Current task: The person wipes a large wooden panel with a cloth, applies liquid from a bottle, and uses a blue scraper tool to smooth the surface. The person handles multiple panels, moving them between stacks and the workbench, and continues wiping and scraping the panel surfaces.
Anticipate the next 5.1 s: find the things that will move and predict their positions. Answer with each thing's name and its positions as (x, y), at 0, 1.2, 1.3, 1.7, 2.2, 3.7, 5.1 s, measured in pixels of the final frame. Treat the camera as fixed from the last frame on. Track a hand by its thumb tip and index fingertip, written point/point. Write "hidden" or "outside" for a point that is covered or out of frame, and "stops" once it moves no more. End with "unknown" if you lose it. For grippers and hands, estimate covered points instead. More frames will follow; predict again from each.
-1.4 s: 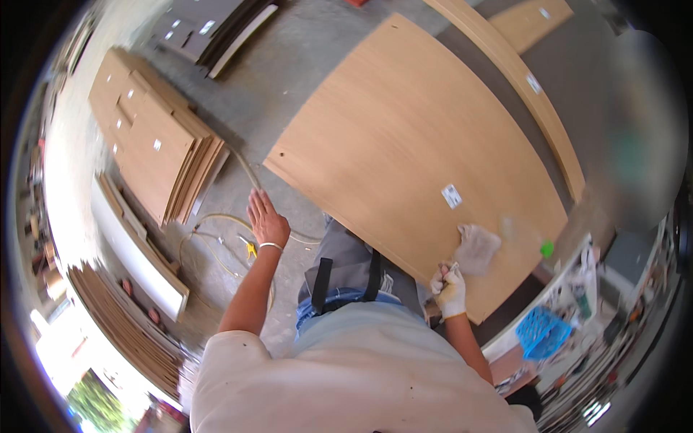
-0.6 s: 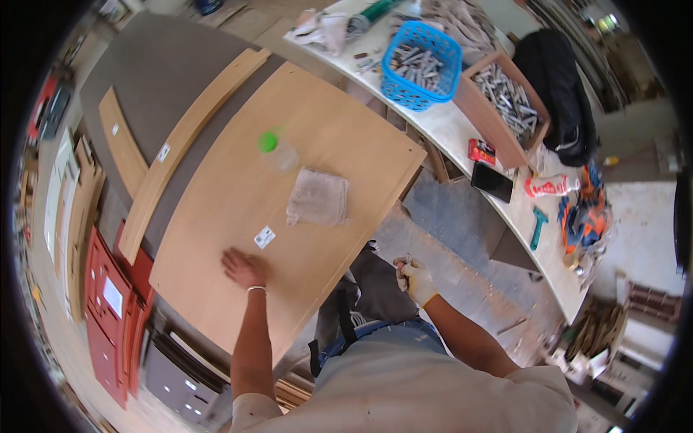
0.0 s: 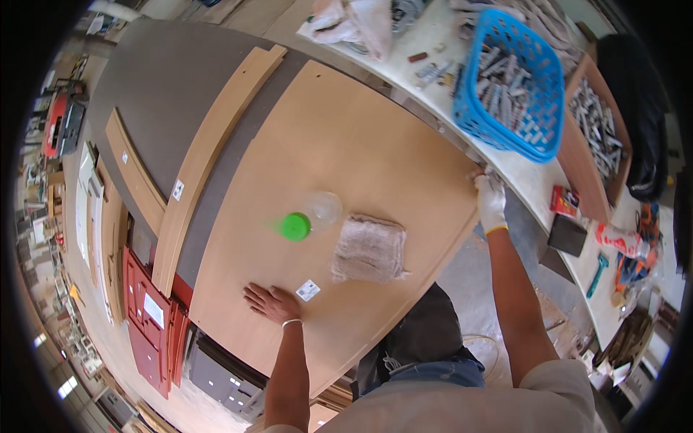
pinkish-grey wiping cloth: (370, 249) (370, 249) (370, 249) (370, 249) (370, 249) (457, 283) (401, 287)
clear plastic bottle with green cap: (313, 214) (313, 214) (313, 214) (313, 214) (313, 214) (302, 243) outside
small thin metal blade: (481, 171) (485, 197) (474, 221) (484, 297) hidden (601, 278) (601, 278)
left hand: (270, 286)/(249, 285) (235, 232)/(213, 226) (233, 234)/(211, 229) (366, 346)/(361, 322) (371, 342)/(368, 325) (325, 239)/(306, 225) (343, 377)/(344, 358)
right hand: (478, 178)/(471, 182) (478, 221)/(486, 201) (466, 241)/(476, 222) (475, 297)/(474, 282) (585, 277)/(588, 269) (500, 277)/(470, 240) (423, 267)/(402, 254)

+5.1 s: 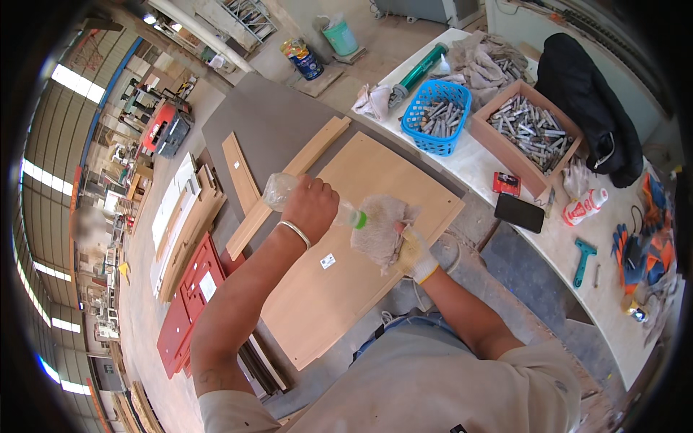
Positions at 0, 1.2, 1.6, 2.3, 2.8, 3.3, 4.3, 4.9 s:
pinkish-grey wiping cloth: (381, 228) (325, 256) (346, 242) (426, 234) (376, 134) (424, 163) (374, 120) (323, 237)
clear plastic bottle with green cap: (309, 200) (256, 240) (277, 245) (283, 243) (283, 243) (283, 243) (292, 241) (312, 188)
left hand: (321, 205)/(325, 196) (263, 242)/(267, 240) (286, 253)/(276, 245) (307, 277)/(290, 281) (314, 277)/(297, 283) (317, 279)/(300, 285) (317, 262)/(296, 259) (331, 203)/(316, 196)
right hand: (398, 222)/(388, 217) (332, 250)/(323, 243) (358, 249)/(359, 234) (415, 245)/(428, 233) (365, 142)/(375, 131) (418, 172)/(419, 161) (362, 151)/(358, 142) (334, 245)/(327, 234)

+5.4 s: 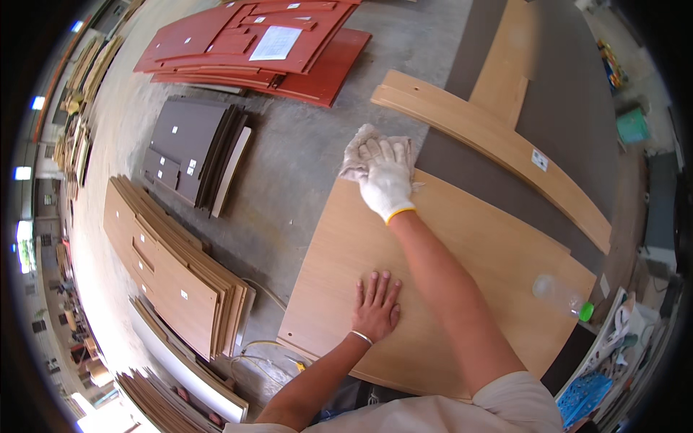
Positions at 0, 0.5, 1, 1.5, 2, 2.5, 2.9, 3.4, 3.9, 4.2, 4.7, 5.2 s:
pinkish-grey wiping cloth: (374, 152) (351, 150) (331, 196) (348, 144) (473, 189) (288, 313) (291, 321) (290, 307) (315, 349) (292, 337) (459, 404) (415, 388)
right hand: (378, 177)/(380, 154) (346, 173)/(348, 159) (334, 202)/(327, 190) (337, 168)/(339, 153) (460, 198)/(465, 177) (301, 313)/(289, 306) (311, 316)/(289, 308) (310, 329)/(295, 309) (320, 365)/(307, 351) (298, 357)/(288, 340) (452, 408)/(459, 396) (407, 394)/(419, 386)

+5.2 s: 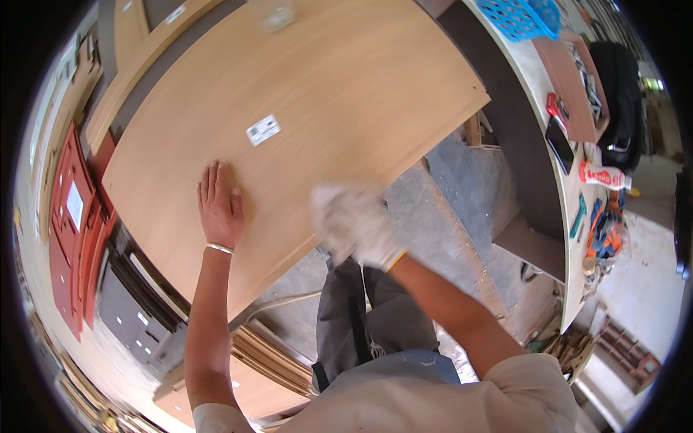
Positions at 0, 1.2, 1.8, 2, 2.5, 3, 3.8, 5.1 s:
large light wooden panel: (287, 124) (287, 124) (287, 124) (287, 124) (287, 124) (287, 124) (287, 124) (287, 108)
pinkish-grey wiping cloth: (341, 219) (487, 104) (307, 303) (359, 283) (470, 185) (480, 137) (466, 115) (479, 246)
clear plastic bottle with green cap: (273, 13) (273, 13) (273, 13) (273, 13) (273, 13) (273, 13) outside (196, 0)
left hand: (237, 186)/(228, 159) (308, 137)/(293, 109) (321, 144)/(312, 113) (389, 195)/(393, 159) (345, 266)/(330, 236) (285, 303)/(255, 294) (277, 27)/(245, 11) (312, 204)/(301, 177)
right hand: (346, 233)/(337, 213) (457, 125)/(463, 112) (315, 304)/(306, 289) (375, 280)/(367, 282) (491, 189)/(476, 179) (483, 139)/(475, 132) (454, 130)/(455, 123) (479, 245)/(475, 239)

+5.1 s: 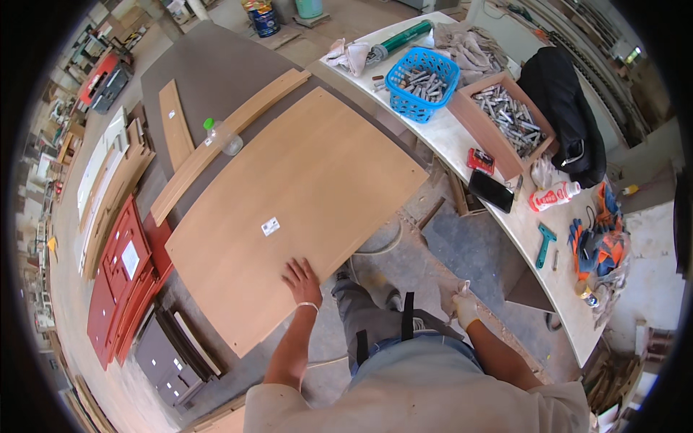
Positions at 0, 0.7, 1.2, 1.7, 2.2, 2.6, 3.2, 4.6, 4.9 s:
large light wooden panel: (298, 211) (307, 246) (280, 220) (258, 190) (245, 176) (254, 186) (284, 206) (313, 229) (306, 243)
pinkish-grey wiping cloth: (455, 299) (460, 305) (396, 264) (408, 253) (407, 271) (405, 285) (400, 288) (389, 266) (386, 276)
left hand: (312, 278)/(301, 259) (315, 341)/(305, 317) (241, 338)/(228, 317) (165, 293)/(153, 283) (126, 180)/(123, 188) (161, 138)/(153, 158) (204, 148)/(195, 169) (244, 245)/(231, 232) (237, 251)/(224, 239)
right hand: (453, 297)/(452, 294) (461, 302)/(459, 298) (401, 266)/(397, 261) (412, 255)/(409, 256) (409, 268)/(407, 266) (408, 289)/(407, 286) (406, 288)/(407, 283) (399, 255)/(396, 254) (393, 260)/(389, 259)

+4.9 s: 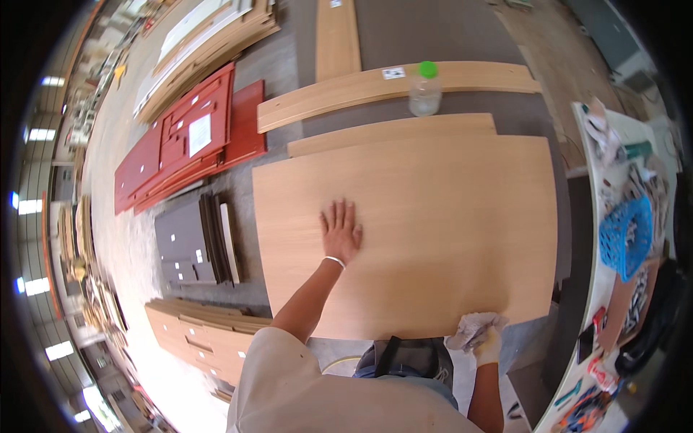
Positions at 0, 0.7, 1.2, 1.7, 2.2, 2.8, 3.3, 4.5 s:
pinkish-grey wiping cloth: (474, 331) (497, 279) (489, 277) (490, 271) (489, 266) (510, 268) (489, 268) (495, 278)
left hand: (356, 226)/(347, 203) (480, 189)/(487, 165) (529, 148)/(535, 131) (519, 127)/(522, 127) (506, 107)/(508, 107) (516, 105)/(517, 105) (529, 116)/(527, 116) (470, 150)/(463, 130)
right hand: (490, 323)/(487, 319) (516, 276)/(512, 271) (503, 283)/(502, 284) (498, 278)/(497, 269) (498, 267)/(493, 262) (517, 269)/(509, 260) (497, 273)/(493, 268) (513, 275)/(508, 271)

